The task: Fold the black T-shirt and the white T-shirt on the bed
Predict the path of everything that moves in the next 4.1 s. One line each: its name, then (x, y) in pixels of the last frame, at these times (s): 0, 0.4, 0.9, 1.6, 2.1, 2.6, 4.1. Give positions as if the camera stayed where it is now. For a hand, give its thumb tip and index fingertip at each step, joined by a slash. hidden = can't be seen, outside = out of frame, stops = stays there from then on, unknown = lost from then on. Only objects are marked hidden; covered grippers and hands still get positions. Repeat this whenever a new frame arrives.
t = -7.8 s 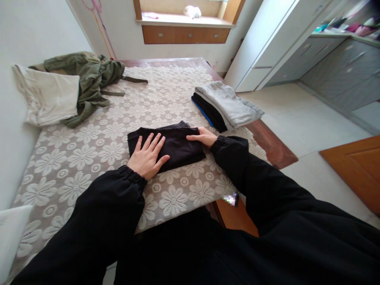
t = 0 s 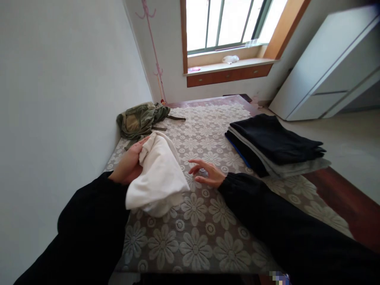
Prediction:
white T-shirt with dark print: (158, 176) (171, 184) (167, 182) (173, 227) (168, 230) (179, 218) (182, 273)
left hand: (154, 140)/(158, 139) (166, 178)/(165, 170) (143, 197)/(150, 195) (140, 193)/(136, 193) (134, 201)/(124, 204) (127, 190)/(122, 194) (111, 205)/(113, 207)
right hand: (193, 181)/(187, 163) (196, 166)/(198, 147) (202, 170)/(191, 169) (245, 211)/(226, 193) (208, 217)/(204, 207) (244, 226)/(250, 227) (261, 194)/(258, 193)

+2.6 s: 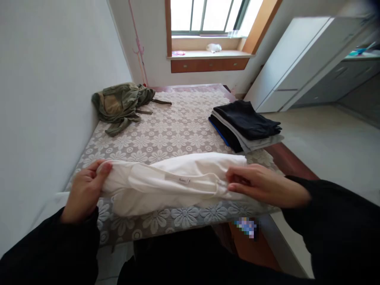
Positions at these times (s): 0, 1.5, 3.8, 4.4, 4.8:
white T-shirt with dark print: (172, 184) (179, 218) (172, 185) stops
left hand: (119, 162)/(112, 170) (103, 176)/(104, 182) (141, 182)/(137, 169) (89, 169)/(86, 167) (88, 177)/(92, 168)
right hand: (225, 183)/(230, 185) (240, 153)/(237, 157) (199, 172)/(201, 160) (238, 152)/(236, 151) (247, 160)/(241, 156)

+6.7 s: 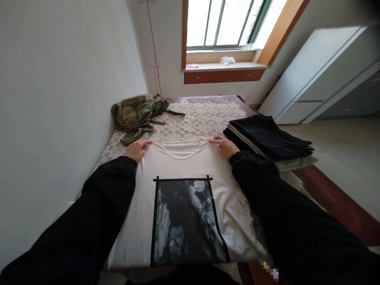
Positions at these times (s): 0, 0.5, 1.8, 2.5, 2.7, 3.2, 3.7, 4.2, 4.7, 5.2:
white T-shirt with dark print: (183, 204) (182, 204) (183, 194) (181, 194) (181, 194) (181, 197) (182, 198) (186, 202) (187, 205) (183, 204)
left hand: (146, 149)/(153, 144) (155, 178)/(159, 165) (249, 198)/(237, 189) (242, 219)/(248, 203) (240, 215)/(250, 200) (238, 222)/(243, 208) (250, 229)/(251, 213) (288, 232)/(275, 197) (274, 232)/(265, 203) (238, 228)/(234, 205)
right hand: (219, 149)/(206, 144) (241, 175)/(235, 174) (243, 183)/(240, 167) (239, 175)/(225, 167) (229, 166)/(221, 159) (221, 168)/(220, 166) (223, 177)/(221, 169) (246, 152)/(249, 150) (232, 155)/(232, 154) (221, 168)/(214, 159)

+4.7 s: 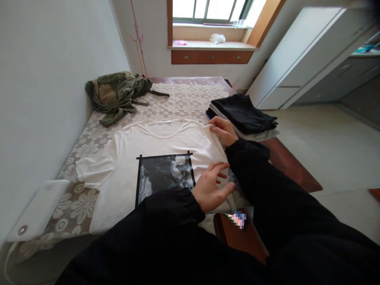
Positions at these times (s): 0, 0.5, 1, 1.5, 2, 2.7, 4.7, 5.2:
white T-shirt with dark print: (164, 172) (163, 173) (163, 173) (162, 178) (163, 177) (163, 177) (165, 180) (164, 181)
left hand: (234, 186)/(232, 167) (208, 187)/(208, 172) (130, 168)/(131, 160) (84, 163)/(85, 158) (75, 147)/(71, 154) (113, 164)/(114, 163) unknown
right hand: (208, 129)/(209, 129) (200, 144)/(195, 136) (198, 159)/(192, 147) (143, 160)/(141, 155) (144, 148)/(143, 149) (141, 152)/(137, 144) (215, 228)/(211, 231) (216, 242)/(206, 237)

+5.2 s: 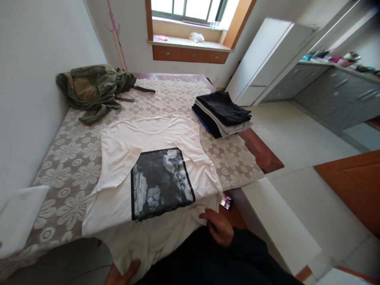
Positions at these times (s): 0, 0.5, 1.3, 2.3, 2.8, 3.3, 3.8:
white T-shirt with dark print: (157, 177) (158, 176) (157, 177) (162, 194) (161, 183) (159, 172) (158, 154)
right hand: (209, 223)/(200, 221) (209, 220)/(204, 220) (223, 201)/(221, 202) (296, 241)/(291, 246) unknown

